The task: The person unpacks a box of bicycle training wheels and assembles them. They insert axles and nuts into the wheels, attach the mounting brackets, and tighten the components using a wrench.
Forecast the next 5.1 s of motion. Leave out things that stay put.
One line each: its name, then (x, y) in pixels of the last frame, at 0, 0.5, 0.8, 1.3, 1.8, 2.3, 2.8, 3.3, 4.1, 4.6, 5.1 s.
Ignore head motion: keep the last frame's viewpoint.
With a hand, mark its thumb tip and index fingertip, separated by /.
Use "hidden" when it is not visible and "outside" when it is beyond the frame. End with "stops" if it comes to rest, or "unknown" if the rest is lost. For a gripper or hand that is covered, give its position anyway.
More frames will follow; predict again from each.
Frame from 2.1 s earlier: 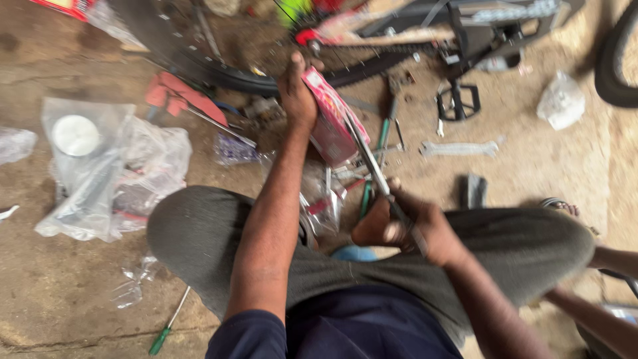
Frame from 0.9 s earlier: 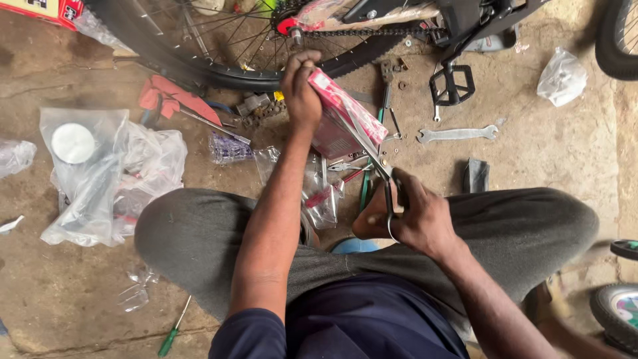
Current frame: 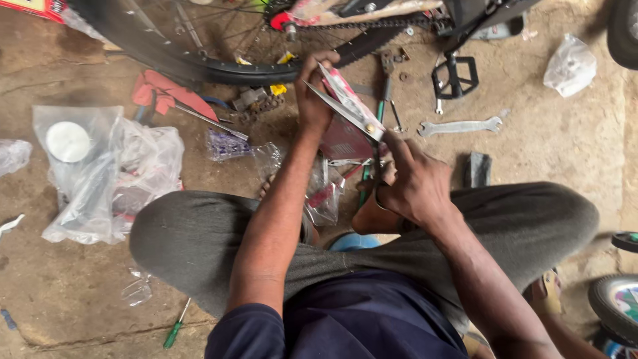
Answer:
pink cardboard box: (349, 120) (345, 121) (360, 123) (393, 125) (368, 139) (367, 140) (345, 154) (365, 156) (364, 130) (365, 126) (365, 111)
large metal scissors: (367, 128) (351, 110) (392, 94) (435, 91) (415, 90) (413, 90) (396, 86) (412, 83) (383, 77) (380, 86) (382, 75)
left hand: (326, 68)/(337, 64) (311, 71)/(326, 63) (332, 78)/(342, 71) (381, 133)/(386, 98) (352, 126)/(346, 123) (361, 153)/(349, 129) (350, 121)/(339, 128) (368, 134)/(373, 132) (358, 111)/(358, 120) (356, 115)/(349, 112) (350, 97)/(345, 76)
right hand: (373, 180)/(387, 136) (339, 167)/(366, 103) (376, 159)/(387, 92) (405, 144)/(446, 104) (380, 135)/(418, 94) (371, 138)/(412, 98) (361, 128)/(398, 86) (375, 125)/(403, 93) (362, 128)/(383, 75) (374, 142)/(394, 95) (378, 129)/(394, 82)

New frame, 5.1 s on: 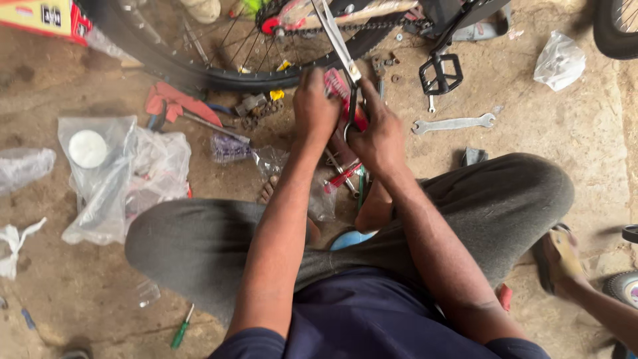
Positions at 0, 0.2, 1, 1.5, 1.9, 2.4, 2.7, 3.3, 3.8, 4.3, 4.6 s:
pink cardboard box: (344, 108) (336, 103) (319, 127) (331, 149) (326, 119) (327, 115) (322, 110) (322, 107) (326, 114) (333, 116) (331, 119)
large metal scissors: (352, 72) (362, 61) (326, 104) (329, 108) (424, 108) (370, 89) stops
left hand: (331, 95)/(324, 74) (311, 95)/(313, 83) (305, 99)/(307, 104) (321, 117)/(313, 123) (311, 82)/(292, 99) (307, 77)/(293, 96) (309, 68)/(295, 89) (290, 57)/(275, 83) (306, 82)/(309, 98) (331, 99)/(333, 94) (305, 85)/(312, 102)
right hand: (355, 125)/(367, 78) (355, 125)/(371, 76) (333, 159)/(343, 113) (342, 155)/(353, 112) (401, 127)/(414, 111) (366, 100)/(369, 87) (341, 119)/(332, 112) (366, 126)/(378, 107) (349, 125)/(347, 106) (341, 122)/(349, 115) (332, 118)/(339, 105)

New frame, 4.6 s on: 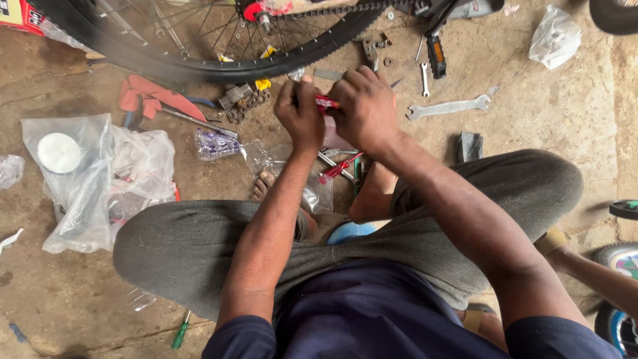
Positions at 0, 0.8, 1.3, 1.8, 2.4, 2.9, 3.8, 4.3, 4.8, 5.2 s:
pink cardboard box: (329, 113) (322, 111) (336, 114) (327, 111) (332, 110) (333, 107) (305, 131) (299, 99) (324, 98) (334, 87)
left hand: (301, 78)/(309, 96) (321, 87)/(323, 79) (314, 101)/(307, 108) (317, 110)/(309, 99) (329, 112)/(310, 75) (315, 97)/(310, 94) (245, 128)/(253, 80) (234, 59)/(256, 75) (279, 75)/(294, 56) (276, 61)/(287, 69)
right hand: (330, 112)/(337, 98) (338, 115)/(332, 106) (367, 102)/(358, 101) (354, 122)/(334, 94) (351, 91)/(354, 90) (353, 100)/(356, 75) (361, 97)/(359, 104) (356, 132)/(352, 113) (356, 127)/(361, 105) (354, 127)/(368, 95)

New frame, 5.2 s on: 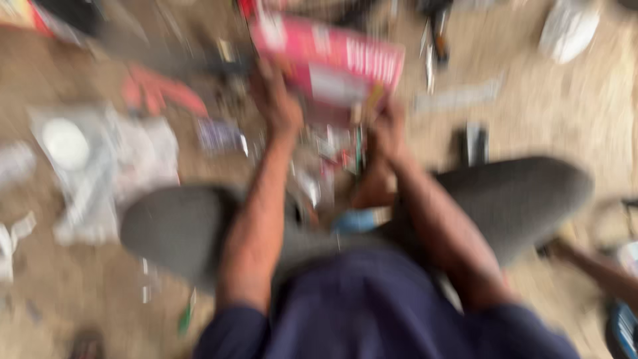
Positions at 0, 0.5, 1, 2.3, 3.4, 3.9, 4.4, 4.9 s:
pink cardboard box: (327, 68) (343, 46) (358, 55) (449, 38) (454, 38) (465, 40) (449, 38) (183, 72)
white training wheel: hidden (334, 112) (334, 112) (346, 115) (323, 91) stops
black bent support arm: hidden hidden hidden hidden (291, 128) (301, 120) (294, 112) (222, 110)
black bent support arm: hidden hidden hidden hidden (297, 107) (308, 101) (280, 78) (280, 78)
left hand: (267, 40)/(280, 50) (278, 53)/(289, 43) (246, 68)/(287, 66) (314, 86)/(330, 92) (247, 79)/(262, 87) (237, 86)/(251, 94) (255, 87)/(250, 94) (100, 83)/(12, 51)
right hand: (348, 109)/(362, 76) (371, 83)/(371, 66) (387, 85)/(386, 72) (539, 33)/outside (506, 54)/(497, 39) (534, 56)/(525, 28) (512, 56)/(499, 28) (392, 55)/(384, 53)

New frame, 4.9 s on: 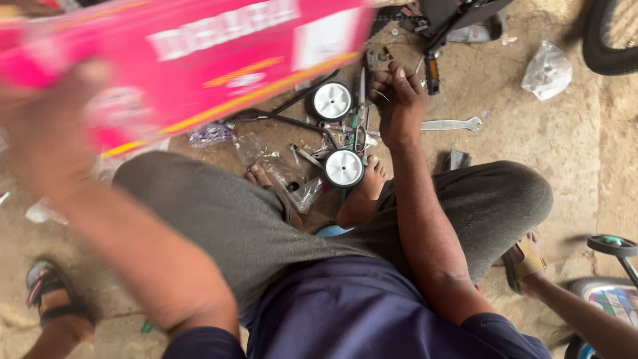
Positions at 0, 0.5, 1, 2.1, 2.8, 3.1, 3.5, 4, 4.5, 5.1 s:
pink cardboard box: (199, 68) (72, 138) stops
white training wheel: (331, 101) (331, 101) (331, 101) (331, 97) (347, 99) (350, 109) stops
left hand: (126, 65)/(49, 28) (222, 93)/(191, 48) (289, 106)/(277, 81) (304, 102)/(288, 92) (289, 90)/(297, 91) (278, 76)/(299, 81) (302, 96)/(308, 87) (303, 118)/(300, 98) (306, 117)/(302, 101) (294, 116)/(295, 106)
right hand: (400, 70)/(392, 67) (335, 133)/(338, 126) (330, 131)/(334, 133) (330, 110)/(333, 111) (345, 121)/(349, 106) (310, 93)/(309, 91) (309, 87)/(318, 98) (332, 84)/(300, 99) (318, 87)/(298, 102) (310, 94)/(291, 111)

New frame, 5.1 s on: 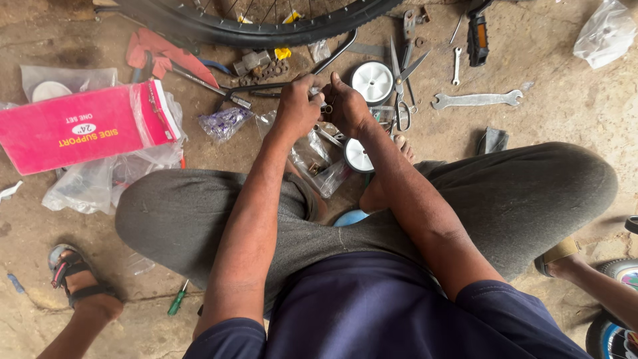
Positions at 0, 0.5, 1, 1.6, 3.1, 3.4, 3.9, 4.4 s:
small clear hardware packet: (319, 97) (286, 72) stops
brass mounting plate: hidden (293, 138) (293, 138) (293, 138) (293, 138) (293, 138) (291, 138) (312, 122)
brass mounting bracket: hidden (312, 175) (312, 175) (312, 175) (306, 149) (305, 121) (307, 137) (309, 151)
left hand: (321, 97)/(322, 86) (268, 113)/(267, 107) (268, 162)/(261, 157) (287, 143)/(287, 140) (277, 147)/(275, 140) (259, 145)/(248, 136) (266, 136)/(269, 138) (274, 141)/(269, 134)
right hand: (337, 72)/(315, 90) (332, 104)/(323, 119) (319, 159)/(324, 156) (316, 160)/(321, 157) (309, 152)/(307, 142) (307, 125)/(302, 118) (292, 143)/(293, 134) (306, 131)/(309, 127)

